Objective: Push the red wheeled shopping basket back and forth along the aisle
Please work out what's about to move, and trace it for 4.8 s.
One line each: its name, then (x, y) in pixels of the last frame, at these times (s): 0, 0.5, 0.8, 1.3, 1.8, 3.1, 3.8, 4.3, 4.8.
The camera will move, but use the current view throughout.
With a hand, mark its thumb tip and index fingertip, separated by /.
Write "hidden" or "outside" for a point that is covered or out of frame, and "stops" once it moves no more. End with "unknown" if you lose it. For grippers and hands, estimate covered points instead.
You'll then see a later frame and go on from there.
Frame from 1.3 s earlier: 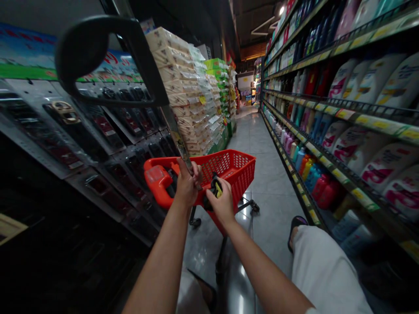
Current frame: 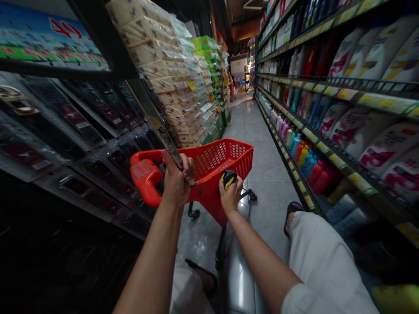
red wheeled shopping basket: (208, 176) (206, 174) (207, 174) (207, 178) (205, 179) (208, 173) (207, 176) (196, 176) (188, 179)
dark gray and yellow cleaning cloth: (228, 180) (228, 180) (222, 184) (214, 195) (213, 194) (227, 191) (215, 173) (193, 149) (183, 82)
left hand: (169, 145)/(186, 171) (165, 146)/(185, 171) (166, 145)/(185, 170) (164, 147)/(183, 172) (165, 144)/(184, 168) (169, 141)/(187, 164) (173, 142)/(198, 149) (159, 146)/(180, 137) (162, 147)/(182, 136)
right hand: (221, 179)/(229, 177) (224, 181)/(227, 179) (219, 184)/(222, 179) (210, 193)/(210, 185) (208, 196)/(220, 183) (225, 188)/(226, 185) (211, 167)/(210, 167) (191, 156)/(190, 148) (176, 64)/(181, 63)

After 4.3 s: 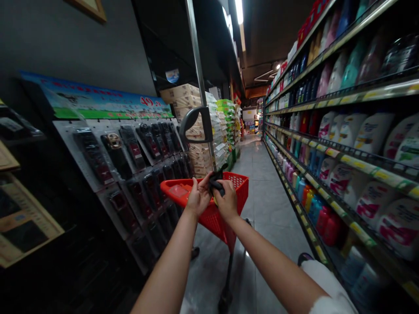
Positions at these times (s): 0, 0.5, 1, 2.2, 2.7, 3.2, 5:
red wheeled shopping basket: (216, 202) (209, 204) (208, 207) (209, 203) (211, 201) (213, 201) (216, 202)
dark gray and yellow cleaning cloth: (217, 182) (218, 144) (202, 133) (228, 207) (236, 203) (245, 197) hidden
left hand: (195, 177)/(210, 173) (195, 178)/(210, 172) (196, 179)/(211, 174) (203, 191)/(203, 196) (215, 188)/(213, 193) (192, 187)/(191, 189) (212, 187)/(211, 193)
right hand: (215, 187)/(214, 182) (217, 137)/(219, 135) (198, 130)/(200, 123) (226, 200)/(227, 196) (234, 197)/(235, 195) (242, 194)/(243, 189) unknown

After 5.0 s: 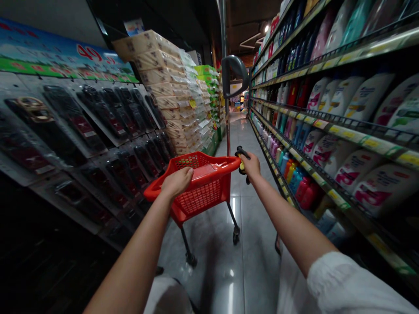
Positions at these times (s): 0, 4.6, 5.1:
red wheeled shopping basket: (198, 185) (228, 169) (227, 168)
left hand: (193, 169)/(192, 175) (241, 166)/(237, 156) (244, 163)/(239, 154)

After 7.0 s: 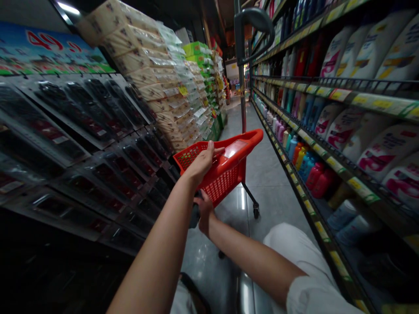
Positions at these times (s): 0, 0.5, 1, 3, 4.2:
red wheeled shopping basket: (216, 170) (214, 172) (217, 175) (208, 182) (210, 191)
dark gray and yellow cleaning cloth: hidden hidden (263, 152) (217, 181) (254, 165)
left hand: (214, 140)/(228, 150) (219, 145)/(226, 153) (210, 145)/(224, 154) (199, 174)/(207, 182) (199, 194)/(198, 186)

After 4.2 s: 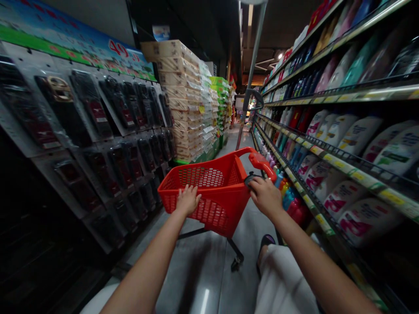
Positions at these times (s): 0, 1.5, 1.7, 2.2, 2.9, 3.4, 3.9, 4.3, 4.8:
red wheeled shopping basket: (209, 196) (217, 228) (216, 231) (214, 233) (208, 237) (211, 224) (211, 227) (209, 224) (207, 225)
dark gray and yellow cleaning cloth: (252, 181) (251, 205) (249, 203) (230, 168) (195, 175) (224, 175) (240, 159) (233, 154) (205, 156)
left hand: (200, 195)/(200, 189) (182, 205)/(184, 199) (183, 200)/(181, 188) (180, 191)/(177, 182) (173, 195)/(170, 186) (181, 184)/(171, 175) (185, 185)/(173, 174) stops
right hand: (254, 187)/(250, 183) (254, 207)/(249, 208) (255, 212)/(249, 212) (237, 177)/(229, 162) (187, 178)/(184, 174) (224, 178)/(218, 174) (245, 165)/(239, 162) (235, 155)/(234, 152) (197, 155)/(196, 156)

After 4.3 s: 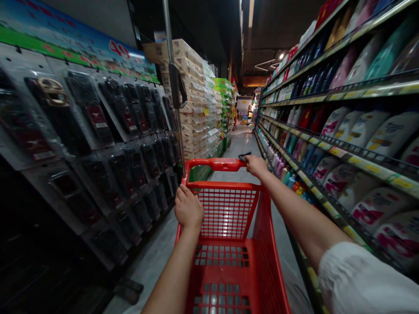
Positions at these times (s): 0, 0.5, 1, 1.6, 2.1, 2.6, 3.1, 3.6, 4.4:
red wheeled shopping basket: (225, 242) (222, 243) (223, 244) (225, 239) (227, 241) (226, 239) (221, 238) (221, 239) (222, 234)
dark gray and yellow cleaning cloth: (245, 158) (215, 161) (193, 168) (233, 161) (264, 173) (255, 159) (223, 159) (213, 162) (253, 166)
right hand: (249, 159)/(246, 156) (206, 160)/(205, 161) (194, 176)/(185, 170) (241, 167)/(229, 160) (265, 185)/(263, 187) (260, 165)/(252, 157) (213, 161)/(210, 159) (205, 169)/(203, 171) (248, 162)/(245, 162)

